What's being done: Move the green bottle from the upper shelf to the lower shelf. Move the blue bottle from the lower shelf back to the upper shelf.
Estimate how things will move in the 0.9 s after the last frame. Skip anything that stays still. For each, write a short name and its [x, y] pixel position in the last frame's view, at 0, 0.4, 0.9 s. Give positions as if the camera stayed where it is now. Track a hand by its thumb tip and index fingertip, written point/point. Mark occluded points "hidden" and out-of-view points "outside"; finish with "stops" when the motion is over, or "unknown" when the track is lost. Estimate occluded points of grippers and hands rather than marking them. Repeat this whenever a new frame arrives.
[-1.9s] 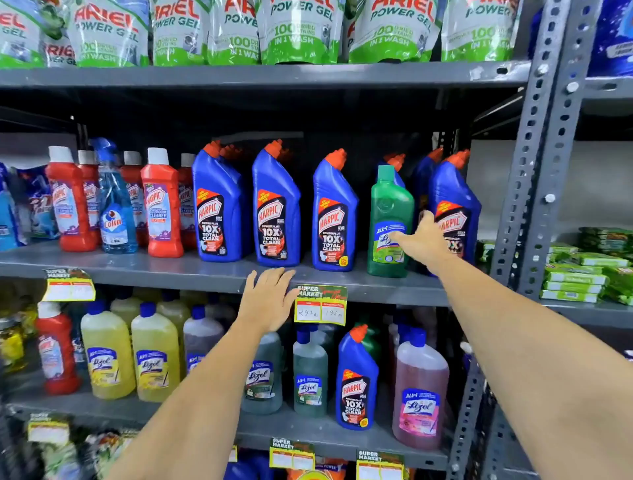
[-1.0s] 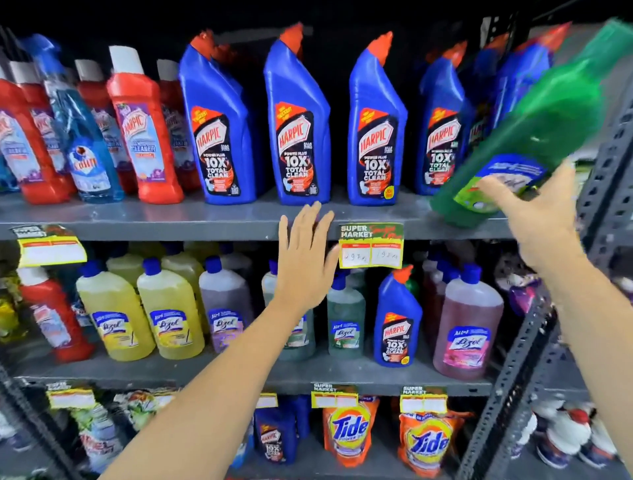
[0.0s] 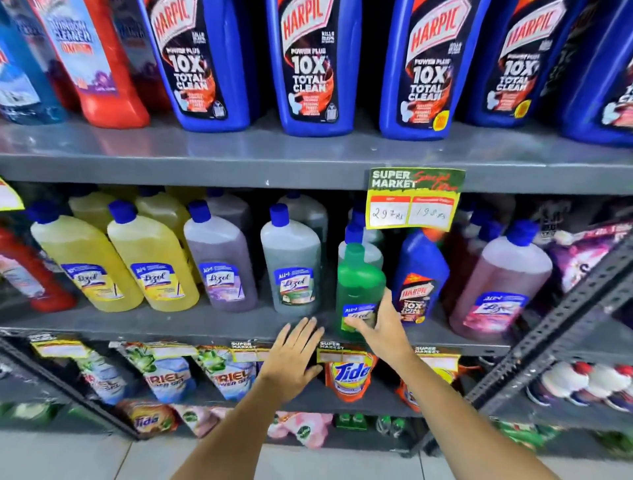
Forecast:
right hand: [346, 320]/[365, 291] [414, 301]/[443, 292] [391, 297]/[431, 286]

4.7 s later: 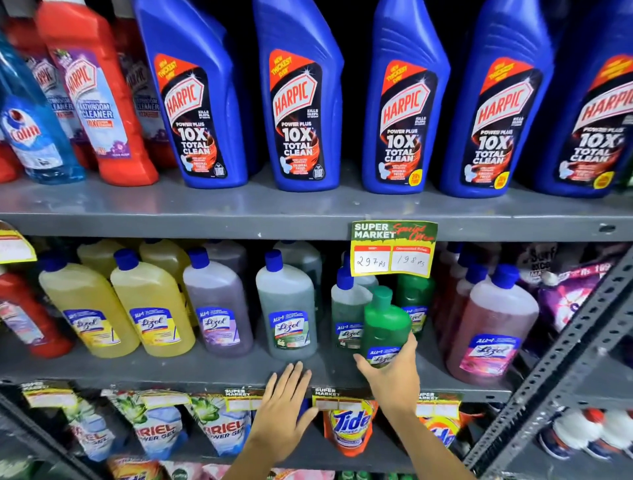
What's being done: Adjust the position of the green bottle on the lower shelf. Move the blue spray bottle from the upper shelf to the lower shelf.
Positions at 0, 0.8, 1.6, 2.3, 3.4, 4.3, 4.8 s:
green Lizol bottle: [385, 332] [415, 325] [433, 322] hidden hidden hidden hidden
blue Colin spray bottle: [28, 114] [28, 114] [28, 114] [28, 114] [28, 114] outside outside
left hand: [318, 405]/[309, 372] [317, 404]/[307, 375] [293, 384]/[282, 356] outside outside outside outside
right hand: [354, 357]/[398, 332] [382, 355]/[427, 335] [365, 364]/[387, 329] [40, 238]/[52, 168] outside outside outside

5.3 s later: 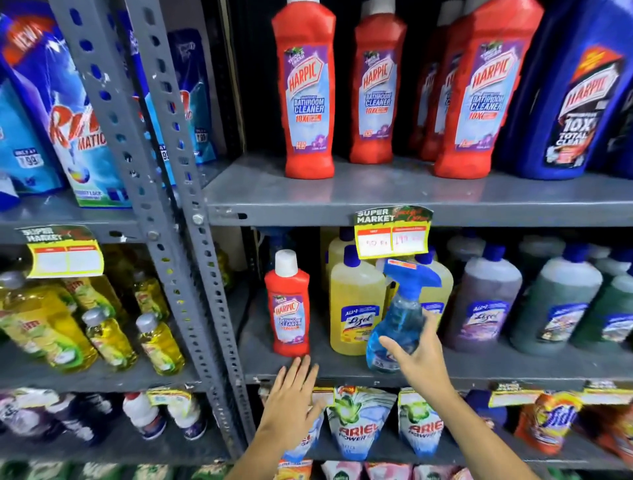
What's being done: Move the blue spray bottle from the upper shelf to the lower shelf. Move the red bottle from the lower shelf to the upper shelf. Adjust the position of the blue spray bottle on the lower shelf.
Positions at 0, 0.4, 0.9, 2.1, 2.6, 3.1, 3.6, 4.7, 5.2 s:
blue Colin spray bottle: [399, 319] [387, 320] [390, 340] stops
red Harpic bathroom cleaner bottle: [288, 307] [288, 307] [288, 307] [311, 256] [423, 76] [395, 86] [387, 86] stops
left hand: [323, 393]/[315, 358] [326, 398]/[315, 359] [323, 397]/[314, 358] [320, 415]/[310, 376] [326, 227]/[313, 176] [330, 226]/[316, 197] [328, 226]/[315, 196] [328, 228]/[315, 197] [325, 267]/[309, 220]
right hand: [380, 342]/[404, 312] [373, 332]/[392, 309] [379, 328]/[416, 304] [305, 285]/[318, 254] [411, 104]/[431, 80] [390, 98]/[404, 81] [372, 186]/[388, 139] [379, 174]/[379, 139] [422, 130]/[442, 112]

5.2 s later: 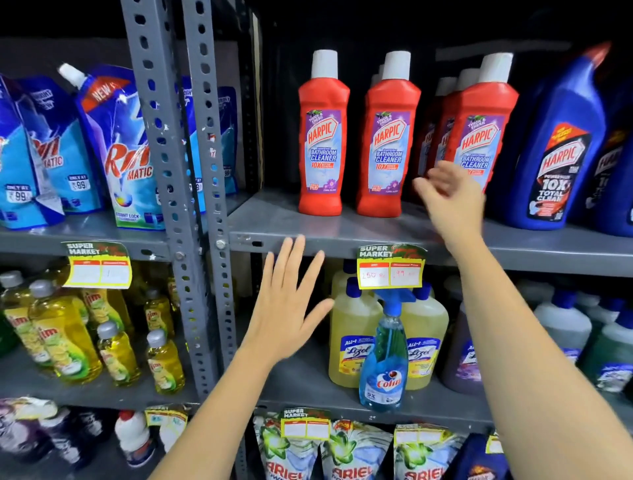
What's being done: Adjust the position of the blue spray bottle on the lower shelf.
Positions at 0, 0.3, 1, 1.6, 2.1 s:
blue Colin spray bottle: [386, 354] [386, 354] [344, 352] [286, 325] [277, 326]
left hand: [329, 295]/[317, 251] [318, 390]/[311, 353] [298, 435]/[292, 400] [297, 434]/[293, 392] [293, 439]/[289, 399]
right hand: [419, 181]/[437, 167] [408, 327]/[416, 317] [335, 385]/[354, 360] [282, 359]/[300, 339] [272, 359]/[291, 335]

